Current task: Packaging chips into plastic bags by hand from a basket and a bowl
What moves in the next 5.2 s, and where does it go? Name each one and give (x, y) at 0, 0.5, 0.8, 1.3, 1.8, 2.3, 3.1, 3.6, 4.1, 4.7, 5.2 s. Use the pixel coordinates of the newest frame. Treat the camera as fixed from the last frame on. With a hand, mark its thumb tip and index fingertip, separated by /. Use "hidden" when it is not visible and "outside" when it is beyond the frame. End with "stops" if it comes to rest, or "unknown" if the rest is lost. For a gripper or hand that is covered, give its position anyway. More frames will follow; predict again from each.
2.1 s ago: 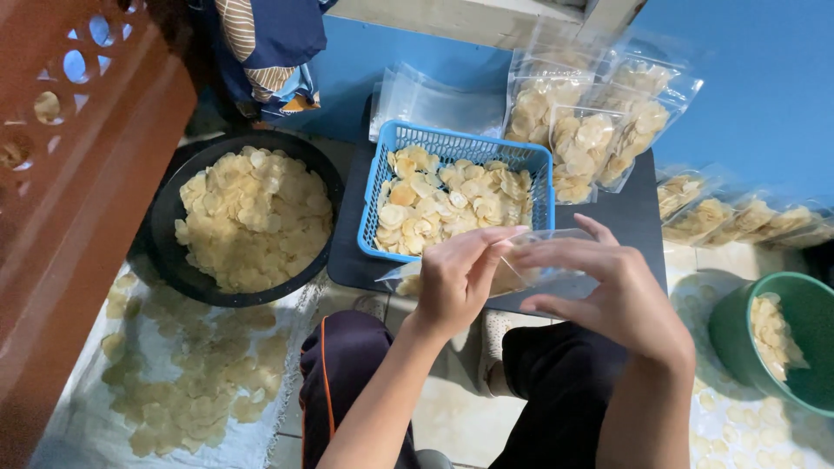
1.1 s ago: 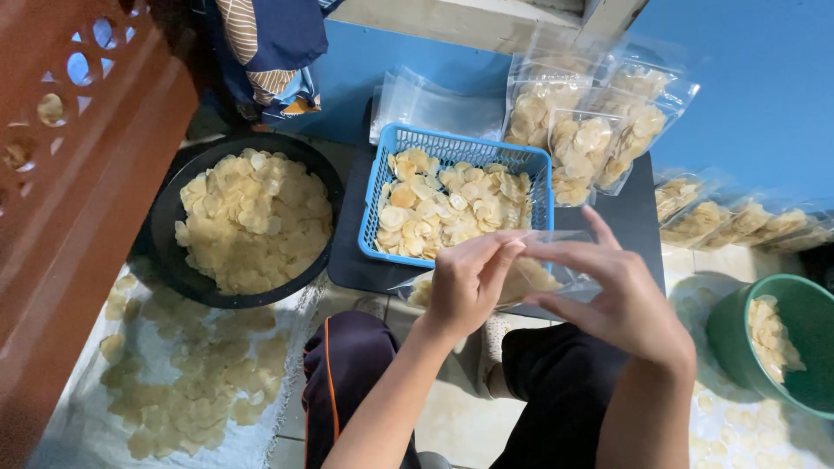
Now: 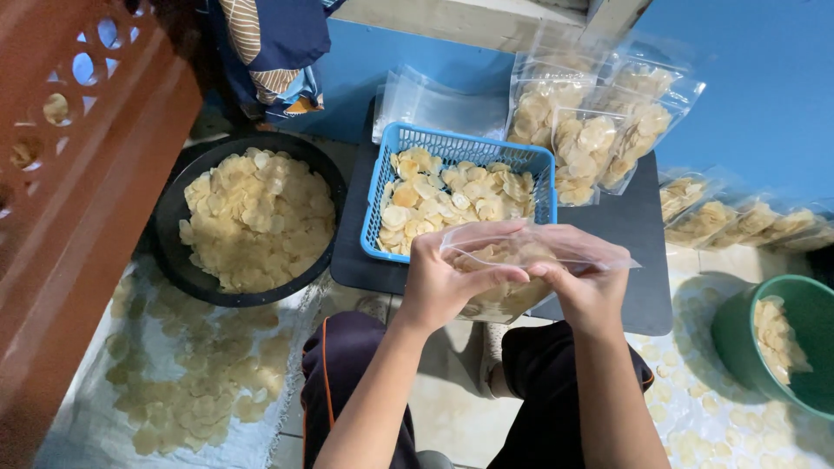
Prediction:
clear zip bag filled with chips: (511, 274) (510, 271) (507, 271) (496, 263) (507, 276) (495, 269) (485, 265) (488, 271) (498, 269) (499, 271) (491, 256)
left hand: (533, 279)/(520, 230) (529, 267)/(519, 243) (512, 256)/(504, 239) (509, 252)/(513, 244) (518, 263)/(526, 241) (517, 251)/(516, 241) (482, 222)/(493, 230) (479, 229)/(488, 236) (519, 271)/(512, 231) (502, 256)/(498, 233) (491, 238)/(485, 220)
right hand: (517, 265)/(529, 246) (530, 258)/(535, 250) (514, 272)/(513, 248) (541, 269)/(565, 241) (561, 304)/(548, 289) (552, 306)/(515, 278) (524, 263)/(540, 237) (538, 277)/(520, 251) (554, 262)/(538, 249) (555, 264)/(592, 184) (537, 222)/(544, 226)

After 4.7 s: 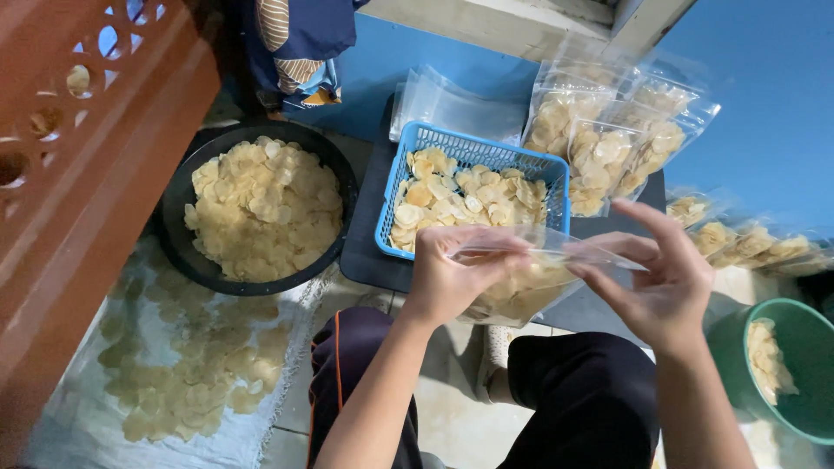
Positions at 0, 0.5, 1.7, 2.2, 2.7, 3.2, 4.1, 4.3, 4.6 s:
clear zip bag filled with chips: (521, 280) (511, 265) (512, 272) (511, 273) (513, 273) (515, 274) (524, 271) (525, 274) (531, 281)
left hand: (526, 265)/(525, 242) (514, 247)/(510, 228) (515, 251)/(504, 235) (512, 250)/(506, 237) (512, 253)/(506, 240) (519, 256)/(514, 240) (527, 256)/(522, 231) (528, 256)/(524, 231) (541, 271)/(541, 240)
right hand: (577, 277)/(621, 199) (558, 234)/(565, 238) (552, 248)/(553, 253) (568, 247)/(572, 245) (560, 249)/(561, 250) (551, 253)/(553, 257) (568, 250)/(571, 256) (562, 256)/(565, 257) (542, 263)/(551, 272)

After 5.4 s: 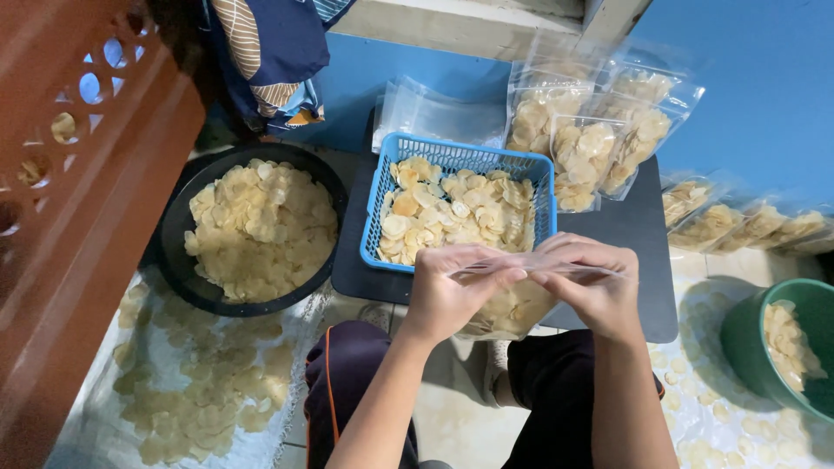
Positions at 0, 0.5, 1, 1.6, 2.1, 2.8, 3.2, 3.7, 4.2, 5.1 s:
clear zip bag filled with chips: (511, 293) (509, 297) (519, 283) (523, 281) (525, 279) (528, 276) (529, 275) (527, 276) (515, 284) (514, 275)
left hand: (521, 272)/(519, 264) (522, 264)/(524, 269) (522, 265)/(523, 261) (531, 260)/(530, 251) (515, 253)/(517, 252) (509, 248)/(509, 245) (507, 244)/(512, 244) (501, 243)/(506, 249) (524, 261)/(512, 249) (508, 245)/(494, 211)
right hand: (528, 272)/(538, 274) (522, 265)/(528, 273) (518, 273)/(549, 242) (539, 260)/(582, 230) (545, 260)/(588, 231) (553, 256)/(599, 229) (558, 255)/(605, 230) (553, 256)/(593, 239) (526, 265)/(553, 223) (550, 241)/(559, 238)

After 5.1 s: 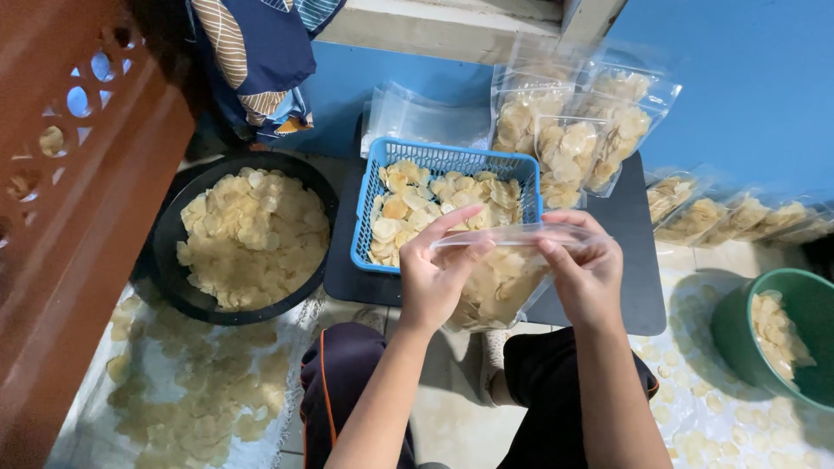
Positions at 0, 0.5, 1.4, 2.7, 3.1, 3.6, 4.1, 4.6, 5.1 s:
clear zip bag filled with chips: (500, 274) (464, 253) (657, 169) (653, 170) (648, 165) stops
empty clear zip bag: hidden hidden hidden hidden hidden hidden (440, 132) (434, 136) (484, 27)
left hand: (493, 243)/(479, 210) (416, 215)/(440, 191) (513, 292)/(487, 232) (509, 300)/(490, 238) (476, 259)/(436, 207) (473, 325)/(441, 274) (452, 305)/(448, 286) (481, 317)/(450, 273) (446, 213)/(374, 186)
right hand: (535, 239)/(544, 236) (464, 314)/(482, 242) (643, 195)/(673, 177) (618, 210)/(670, 188) (657, 163)/(702, 159) (395, 132)/(421, 141) (405, 127)/(417, 139) (428, 115)/(426, 115) (582, 41)/(586, 49)

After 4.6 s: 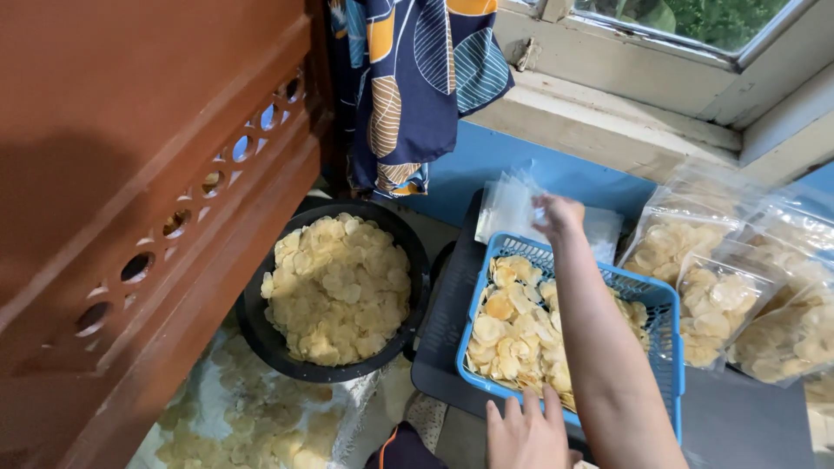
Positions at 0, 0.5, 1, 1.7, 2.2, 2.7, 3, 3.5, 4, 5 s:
empty clear zip bag: (545, 219) (692, 169) (668, 315) (658, 287) (607, 357) (613, 350) (614, 349) (626, 364) (587, 353) (630, 330)
left hand: (575, 453)/(546, 387) (595, 360)/(506, 296) (591, 331)/(597, 320) (597, 320)/(557, 286) (661, 376)/(643, 396) (662, 390)/(639, 411) (656, 385)/(628, 409) (659, 395)/(626, 422) (633, 396)/(617, 415) (659, 423)/(645, 422)
right hand: (543, 197)/(542, 197) (829, 218)/outside (768, 334)/(802, 337) (766, 352)/(778, 351) (643, 381)/(648, 386) (633, 403)/(640, 371) (646, 395)/(641, 378) (655, 392)/(643, 394) (629, 399)/(620, 364) (649, 343)/(627, 298)

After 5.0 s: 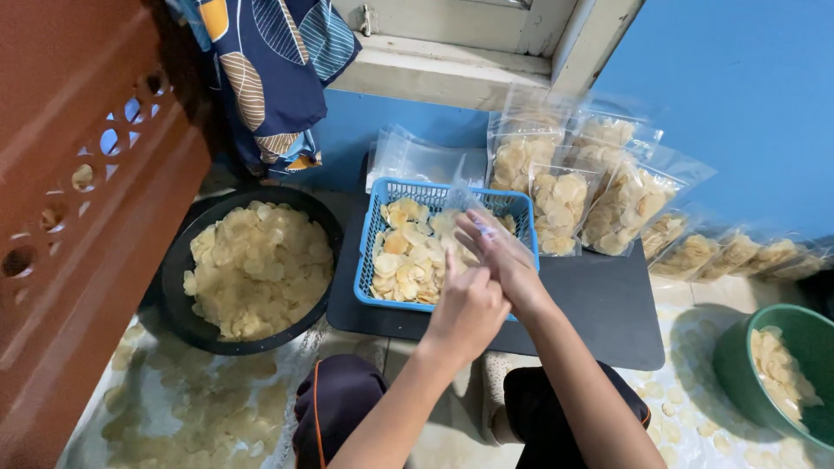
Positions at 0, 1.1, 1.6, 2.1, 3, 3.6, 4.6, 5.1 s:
empty clear zip bag: (472, 229) (516, 243) (504, 244) (485, 223) (407, 199) (408, 265) (640, 278) (601, 312)
left hand: (502, 293)/(493, 295) (552, 312)/(520, 244) (551, 305)/(512, 241) (537, 302)/(512, 245) (503, 269)/(450, 227) (435, 303)/(486, 237) (440, 297)/(378, 216) (258, 365)/(216, 340)
right hand: (488, 236)/(472, 209) (486, 228)/(514, 181) (498, 212)/(490, 215) (480, 233)/(513, 177) (503, 239)/(478, 206) (451, 317)/(473, 318) (679, 347)/(667, 345) (613, 367)/(635, 372)

